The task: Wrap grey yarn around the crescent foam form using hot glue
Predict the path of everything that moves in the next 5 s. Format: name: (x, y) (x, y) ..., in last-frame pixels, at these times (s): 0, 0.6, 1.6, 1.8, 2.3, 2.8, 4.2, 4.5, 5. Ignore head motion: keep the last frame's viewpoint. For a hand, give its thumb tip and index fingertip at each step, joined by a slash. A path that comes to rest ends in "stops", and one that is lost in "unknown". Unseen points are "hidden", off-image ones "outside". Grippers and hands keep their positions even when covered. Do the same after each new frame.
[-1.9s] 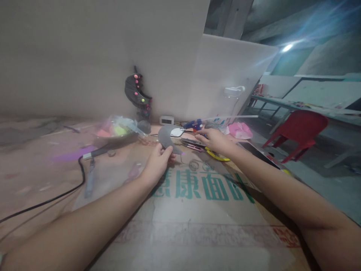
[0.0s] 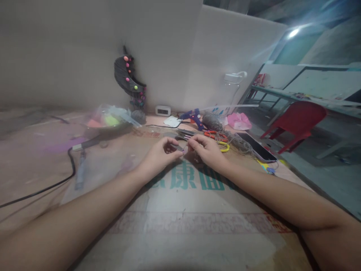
grey crescent foam form: (174, 146) (175, 146) (168, 131) (168, 131) (171, 132) (180, 135) (170, 129) stops
grey yarn strand: (188, 146) (188, 146) (189, 143) (189, 143) (185, 151) (186, 159) (184, 156) (184, 156) (183, 151)
left hand: (184, 152)/(177, 147) (186, 153)/(179, 145) (181, 145)/(174, 139) (182, 145)/(175, 140) (174, 140)/(175, 142) (182, 149)/(179, 129) (176, 139)/(173, 142) stops
right hand: (189, 141)/(189, 149) (190, 141)/(190, 148) (190, 142)/(191, 149) (190, 141)/(189, 147) (190, 147)/(184, 145) (185, 148)/(185, 150) (182, 152)/(181, 148) (183, 151)/(182, 150) (186, 145)/(183, 150)

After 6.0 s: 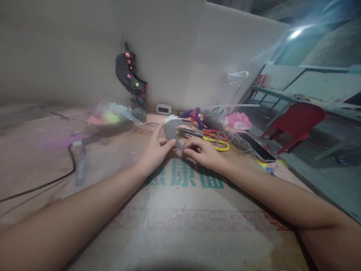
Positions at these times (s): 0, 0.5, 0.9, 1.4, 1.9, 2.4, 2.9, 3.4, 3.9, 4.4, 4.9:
grey crescent foam form: (170, 129) (175, 143) (175, 143) (174, 141) (175, 141) (173, 139) (173, 139) (172, 131) (171, 128) (171, 128) (172, 137)
grey yarn strand: (184, 152) (184, 151) (184, 151) (185, 147) (186, 147) (187, 141) (184, 150) (183, 147) (186, 146) (186, 146) (185, 153)
left hand: (178, 140)/(169, 127) (183, 149)/(179, 142) (183, 148)/(177, 143) (183, 146)/(177, 142) (182, 145)/(178, 142) (177, 139)/(175, 142) (178, 141)/(175, 139) (176, 141)/(174, 136) (177, 142)/(175, 137) (176, 142)/(174, 136) (179, 144)/(173, 130)
right hand: (184, 150)/(185, 153) (183, 149)/(185, 152) (184, 149)/(185, 152) (187, 143)/(189, 151) (185, 145)/(187, 153) (192, 138)/(190, 138) (183, 150)/(183, 152) (185, 146)/(183, 142) (185, 145)/(186, 151) (186, 143)/(183, 148) (183, 148)/(185, 151)

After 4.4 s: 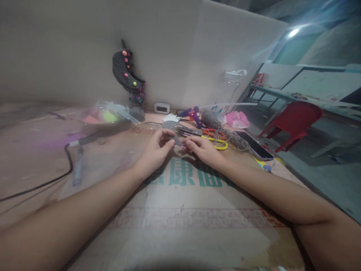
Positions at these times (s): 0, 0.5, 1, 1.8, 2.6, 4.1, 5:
grey crescent foam form: (169, 127) (170, 136) (168, 124) (148, 131) (154, 138) (144, 130) (139, 129)
grey yarn strand: (184, 145) (183, 152) (183, 151) (186, 157) (185, 159) (175, 152) (179, 150)
left hand: (175, 141)/(173, 135) (177, 143)/(171, 129) (175, 146)/(173, 135) (174, 150)/(176, 136) (176, 150)/(173, 146) (170, 131)/(170, 141) unknown
right hand: (185, 142)/(181, 147) (182, 147)/(183, 150) (183, 145)/(181, 151) (184, 146)/(186, 151) (178, 154)/(179, 158) (181, 156)/(177, 156) (183, 152)/(177, 146)

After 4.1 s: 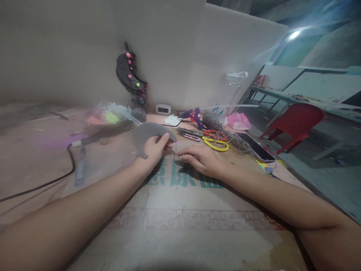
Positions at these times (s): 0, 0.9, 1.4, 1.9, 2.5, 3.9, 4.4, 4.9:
grey crescent foam form: (146, 131) (141, 130) (137, 129) (148, 128) (153, 128) (155, 133) (155, 129) (152, 128)
blue hot glue gun: (193, 115) (193, 115) (193, 115) (193, 115) (194, 115) (188, 129) (206, 122) (207, 147)
grey yarn strand: (177, 153) (180, 151) (191, 156) stops
right hand: (183, 157)/(178, 157) (184, 153)/(179, 147) (199, 143)/(197, 142) (201, 134)/(199, 132) (203, 125)/(202, 118) (177, 138)/(178, 139) (190, 131)/(190, 131) (201, 155)/(198, 157)

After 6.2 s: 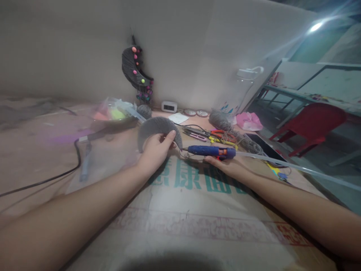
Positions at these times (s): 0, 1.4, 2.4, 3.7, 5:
blue hot glue gun: (212, 152) (225, 134) (200, 114) stops
grey yarn strand: (190, 160) (190, 160) (190, 160) (190, 148) (180, 157)
right hand: (204, 156)/(209, 158) (215, 138)/(213, 149) (198, 121)/(203, 119) (192, 147)/(190, 147) (184, 167)/(180, 164)

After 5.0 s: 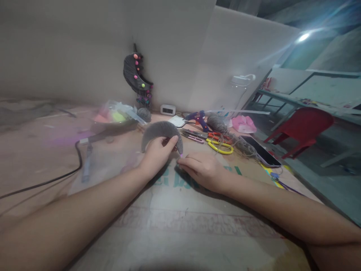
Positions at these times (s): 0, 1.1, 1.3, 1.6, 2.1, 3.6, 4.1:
grey crescent foam form: (161, 128) (167, 130) (164, 129) (168, 131) (176, 128) (169, 131) (168, 130)
grey yarn strand: (179, 158) (188, 152) (187, 156) (187, 157) (194, 155) (189, 157) (188, 157)
left hand: (179, 136)/(175, 149) (183, 143)/(178, 152) (181, 140)/(176, 149) (184, 143)/(176, 154) (193, 165)/(194, 151) (186, 147)/(181, 150) (185, 146)/(179, 151)
right hand: (183, 167)/(179, 164) (191, 144)/(188, 144) (185, 153)/(184, 143) (184, 151)/(184, 155) (192, 145)/(195, 150) (187, 152)/(187, 152) (187, 155)/(188, 157)

